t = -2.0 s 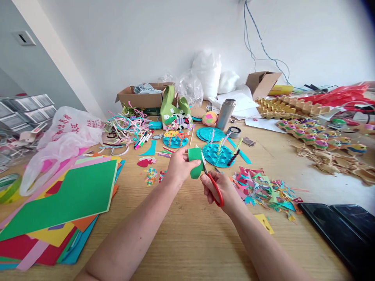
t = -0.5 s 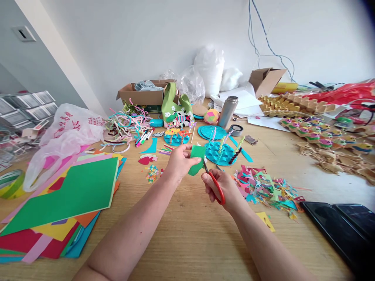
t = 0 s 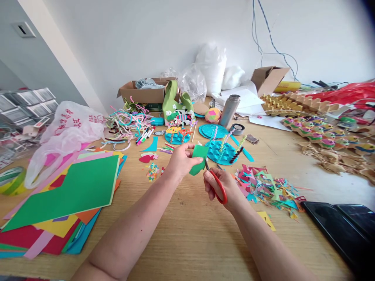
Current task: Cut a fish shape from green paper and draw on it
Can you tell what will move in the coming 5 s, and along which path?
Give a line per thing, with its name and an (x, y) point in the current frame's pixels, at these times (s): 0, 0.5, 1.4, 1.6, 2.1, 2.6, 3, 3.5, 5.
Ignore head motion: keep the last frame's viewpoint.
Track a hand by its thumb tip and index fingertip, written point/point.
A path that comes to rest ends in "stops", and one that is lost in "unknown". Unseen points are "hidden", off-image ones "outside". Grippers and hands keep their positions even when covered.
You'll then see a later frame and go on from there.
small green paper piece: (200, 158) (199, 158) (200, 159) (199, 161) (198, 162) (199, 163) (199, 164) (199, 162) (199, 166)

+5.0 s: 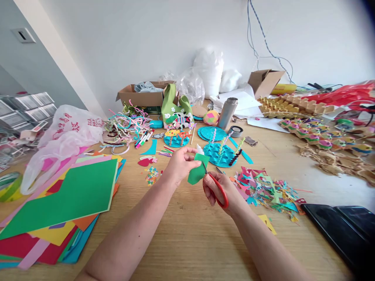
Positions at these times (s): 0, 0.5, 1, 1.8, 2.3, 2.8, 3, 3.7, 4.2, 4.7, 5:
small green paper piece: (198, 169) (198, 169) (199, 169) (200, 168) (201, 170) (200, 171) (199, 170) (203, 162) (204, 163) (204, 165) (209, 169)
red-handled scissors: (213, 183) (213, 183) (213, 183) (214, 183) (214, 183) (215, 184) (214, 185) (215, 186) (213, 186) (215, 185) (217, 190)
right hand: (199, 177)/(208, 188) (199, 177)/(208, 187) (201, 174)/(207, 186) (203, 173)/(207, 187) (202, 174)/(207, 186) (203, 174)/(207, 188) (204, 174)/(206, 188) (214, 170)/(206, 189) (199, 177)/(204, 187) (198, 179)/(205, 185) (197, 182)/(205, 186)

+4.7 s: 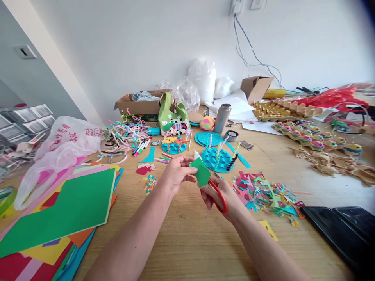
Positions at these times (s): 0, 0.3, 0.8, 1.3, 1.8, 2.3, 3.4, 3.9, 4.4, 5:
small green paper piece: (202, 172) (206, 176) (210, 175) (210, 178) stops
red-handled scissors: (213, 192) (215, 197) stops
left hand: (198, 171)/(195, 161) (202, 171)/(196, 165) (203, 171)/(200, 172) (202, 173)/(198, 175) (201, 174)/(197, 176) (202, 174)/(198, 176) (203, 176)/(200, 177) stops
right hand: (196, 187)/(203, 192) (195, 189)/(203, 193) (198, 184)/(205, 197) (199, 186)/(207, 202) (201, 189)/(202, 196) (199, 190)/(209, 202) (199, 190)/(206, 201) (200, 191)/(203, 198) (201, 188)/(208, 204) (202, 186)/(206, 201)

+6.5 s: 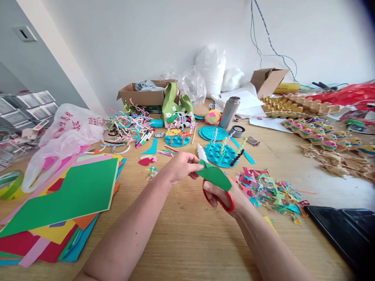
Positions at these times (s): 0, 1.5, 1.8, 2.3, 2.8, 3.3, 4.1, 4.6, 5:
left hand: (209, 168)/(202, 169) (204, 167)/(201, 169) (204, 168)/(201, 169) (205, 168)/(201, 169) (208, 169)/(202, 170) (205, 166)/(201, 167) (209, 167)/(203, 168) (212, 169)/(204, 169) (202, 163)/(197, 160)

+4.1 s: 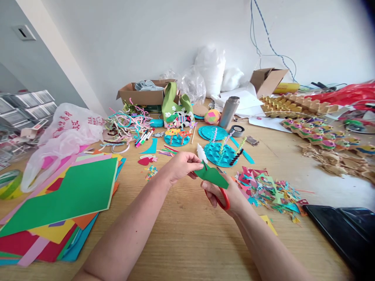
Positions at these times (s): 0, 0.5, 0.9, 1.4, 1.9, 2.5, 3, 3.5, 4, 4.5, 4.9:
small green paper piece: (212, 175) (213, 175) (210, 169) (182, 154) (195, 177) (190, 169) (189, 169) (190, 173) (188, 176) stops
red-handled scissors: (220, 197) (220, 196) (215, 191) (213, 185) (227, 181) (218, 182) (215, 183) stops
left hand: (209, 166)/(202, 167) (211, 168)/(203, 169) (202, 162)/(196, 160) (184, 148)/(181, 145) (205, 168)/(201, 166) (201, 161)/(199, 160) (202, 160)/(199, 160) (204, 167)/(199, 166) (205, 169)/(202, 170) stops
right hand: (198, 186)/(208, 190) (199, 185)/(207, 187) (198, 187)/(204, 190) (201, 184)/(207, 189) (207, 172)/(215, 172) (204, 174)/(209, 181) (203, 173)/(206, 189) (204, 172)/(206, 188) (202, 175)/(206, 190) stops

